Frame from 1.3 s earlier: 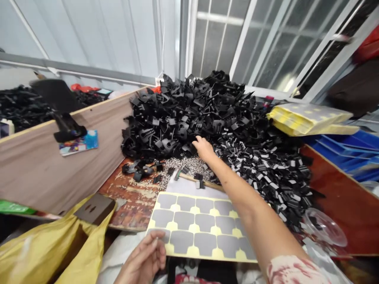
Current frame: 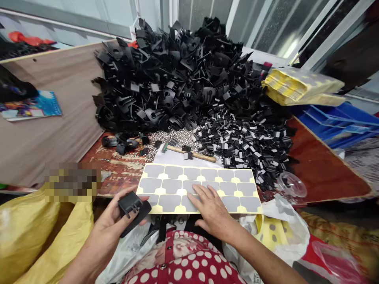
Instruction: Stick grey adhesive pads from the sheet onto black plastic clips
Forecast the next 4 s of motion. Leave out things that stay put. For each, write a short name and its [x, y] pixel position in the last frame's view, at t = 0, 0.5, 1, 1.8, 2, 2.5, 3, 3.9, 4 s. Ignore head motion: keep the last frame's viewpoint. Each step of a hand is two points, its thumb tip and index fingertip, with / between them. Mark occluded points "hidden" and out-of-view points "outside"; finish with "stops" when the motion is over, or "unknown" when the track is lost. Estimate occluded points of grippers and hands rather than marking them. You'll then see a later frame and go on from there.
yellow sheet of grey pads: [198, 188] [203, 191] [198, 210] [209, 172] [212, 172] [219, 171] [220, 189] stops
black plastic clip: [133, 211] [182, 172] [176, 191] [114, 207] [150, 176] [188, 161] [184, 177] [179, 179] [177, 183]
grey adhesive pad: hidden hidden hidden hidden hidden [184, 180] [188, 187] [180, 188] [181, 192]
left hand: [140, 205]/[133, 188] [184, 174]/[185, 169] [180, 193]/[180, 191] [123, 200]/[113, 187] [158, 175]/[150, 160] [191, 163]/[190, 152] [179, 167]/[183, 164] [181, 179]/[179, 168] [183, 183]/[175, 172]
right hand: [198, 216]/[187, 195] [204, 229]/[204, 237] [219, 211]/[216, 200] [210, 158]/[202, 150] [200, 186]/[191, 185] [197, 193]/[190, 191] [198, 182]/[201, 176] [191, 183]/[191, 181] [189, 187]/[188, 180]

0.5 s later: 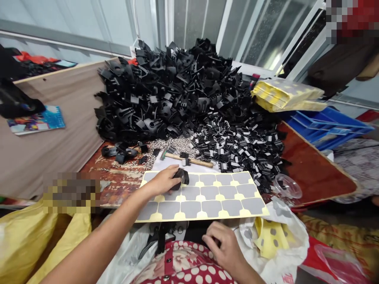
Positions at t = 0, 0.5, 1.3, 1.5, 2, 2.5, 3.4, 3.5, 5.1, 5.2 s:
yellow sheet of grey pads: [200, 196] [196, 215] [205, 177] [209, 177] [214, 175] [215, 192] stops
black plastic clip: [179, 178] [174, 198] [112, 216] [149, 183] [185, 167] [182, 183] [177, 185] [175, 189] hidden hidden
grey adhesive pad: hidden hidden hidden hidden [182, 186] [186, 192] [178, 194] [179, 198] hidden hidden
left hand: [181, 180]/[182, 175] [178, 199]/[178, 197] [122, 208]/[111, 196] [156, 182]/[149, 167] [188, 169]/[187, 158] [176, 173]/[180, 170] [178, 184]/[176, 174] [181, 188]/[173, 178] [150, 212]/[155, 204] [153, 200]/[153, 189]
right hand: [203, 235]/[203, 243] [217, 215]/[213, 205] [206, 164]/[199, 156] [198, 191]/[189, 190] [195, 199]/[187, 197] [195, 187]/[198, 181] [188, 189]/[188, 187] [186, 193]/[185, 186] [186, 131]/[187, 133] [187, 139]/[184, 143]

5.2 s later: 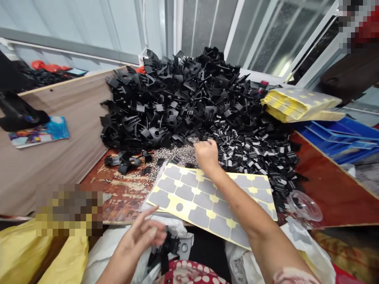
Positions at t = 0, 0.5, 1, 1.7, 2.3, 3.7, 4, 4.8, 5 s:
yellow sheet of grey pads: [210, 206] [222, 215] [219, 213] [210, 219] stops
black plastic clip: [208, 142] [169, 186] [166, 181] [174, 207] [175, 205] [168, 209] [166, 211] stops
grey adhesive pad: hidden hidden [179, 249] [180, 218] [178, 216] [174, 218] [172, 217] [173, 222] [174, 221]
left hand: [156, 223]/[157, 207] [173, 184]/[167, 171] [172, 179]/[165, 174] [168, 193]/[178, 188] [168, 194]/[179, 187] [176, 206]/[168, 195] [178, 213]/[166, 197] unknown
right hand: [194, 151]/[191, 154] [198, 207]/[196, 192] [190, 231]/[184, 232] [194, 209]/[193, 211] [190, 207]/[189, 209] [186, 212]/[190, 204] [189, 206]/[186, 207] [184, 212]/[178, 215] [183, 208]/[180, 211]

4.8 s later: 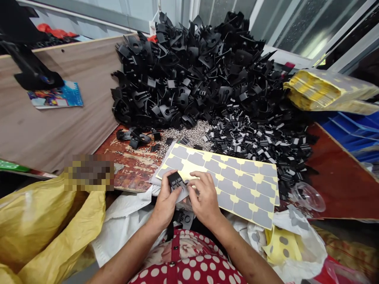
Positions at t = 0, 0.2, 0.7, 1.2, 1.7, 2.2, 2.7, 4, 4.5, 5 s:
yellow sheet of grey pads: [222, 189] [222, 189] [222, 189] [222, 189] [222, 189] [222, 189] [221, 190] [222, 173] [223, 175] [221, 176]
black plastic clip: [177, 185] [177, 185] [172, 186] [175, 190] [178, 193] [167, 197] [160, 214] hidden hidden hidden
grey adhesive pad: [182, 193] [182, 193] [180, 192] [177, 197] [182, 200] [175, 200] hidden hidden hidden hidden
black plastic clip: hidden hidden hidden hidden hidden hidden hidden [126, 123] [183, 160] [179, 177]
grey adhesive pad: hidden hidden hidden hidden hidden hidden [170, 179] [170, 179] [169, 193] [185, 187]
right hand: [192, 186]/[186, 188] [192, 183]/[188, 185] [195, 181]/[197, 170] [185, 191]/[180, 187] [190, 187]/[189, 185] [195, 199]/[191, 202] [195, 176]/[196, 159] [185, 192]/[178, 192] [180, 210]/[173, 211] [196, 181]/[198, 176]

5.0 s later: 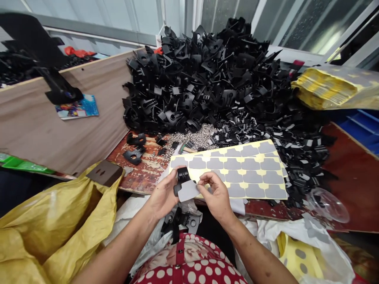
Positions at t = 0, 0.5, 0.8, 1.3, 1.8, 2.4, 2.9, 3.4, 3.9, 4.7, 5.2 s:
black plastic clip: [183, 181] [183, 181] [184, 182] [181, 188] [180, 190] [172, 195] [154, 218] hidden hidden hidden hidden
grey adhesive pad: [188, 191] [183, 190] [184, 191] [185, 198] [182, 203] [177, 201] hidden hidden hidden hidden hidden
white woven sack: [133, 225] [133, 225] [133, 225] [133, 225] [133, 225] [133, 225] [133, 225] [133, 229] [151, 252] [164, 236] [158, 243]
left hand: [178, 169]/[186, 168] [178, 171]/[187, 169] [186, 184]/[185, 171] [185, 188]/[179, 179] [185, 189]/[180, 179] [178, 195]/[177, 185] [154, 228]/[156, 224] [160, 249]/[162, 244] [134, 245]/[119, 256] [151, 245]/[170, 235] [144, 179]/[142, 169]
right hand: [200, 185]/[201, 180] [196, 185]/[198, 182] [197, 186]/[196, 184] [194, 195]/[191, 182] [191, 191]/[189, 186] [188, 200]/[184, 200] [204, 176]/[204, 162] [198, 220]/[199, 220] [203, 222]/[203, 228] [214, 248]/[223, 254] [218, 239]/[227, 250]

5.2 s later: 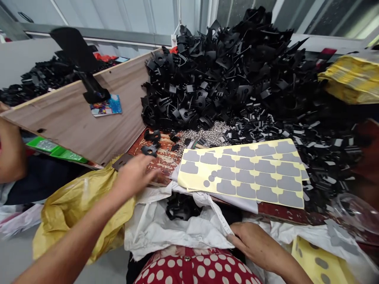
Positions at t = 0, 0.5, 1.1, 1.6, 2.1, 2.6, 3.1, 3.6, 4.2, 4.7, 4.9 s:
black plastic clip: [149, 150] [155, 141] [201, 150] [198, 169] [198, 174] [198, 176] [192, 179] [197, 181] [183, 186] [177, 206] hidden
grey adhesive pad: [189, 168] [189, 168] [181, 188] [203, 181] [199, 183] [199, 186] [197, 188] [197, 189] [189, 190] hidden hidden
white woven sack: [175, 229] [187, 223] stops
left hand: [161, 172]/[159, 163] [156, 145]/[154, 142] [204, 153]/[205, 140] [193, 159]/[200, 159] [193, 163]/[201, 163] [204, 178]/[197, 166] [199, 181]/[191, 170] [197, 184]/[196, 174] [187, 186]/[186, 178] [168, 214]/[176, 202] [173, 210]/[178, 203]
right hand: [230, 234]/[239, 246] [206, 172]/[200, 168] [192, 191]/[186, 191] [217, 178]/[215, 180] [211, 180]/[210, 183] [208, 181]/[207, 185] [206, 184]/[212, 172] [211, 182]/[206, 185] [207, 191]/[202, 193] [214, 181]/[205, 166] [193, 149]/[188, 150]

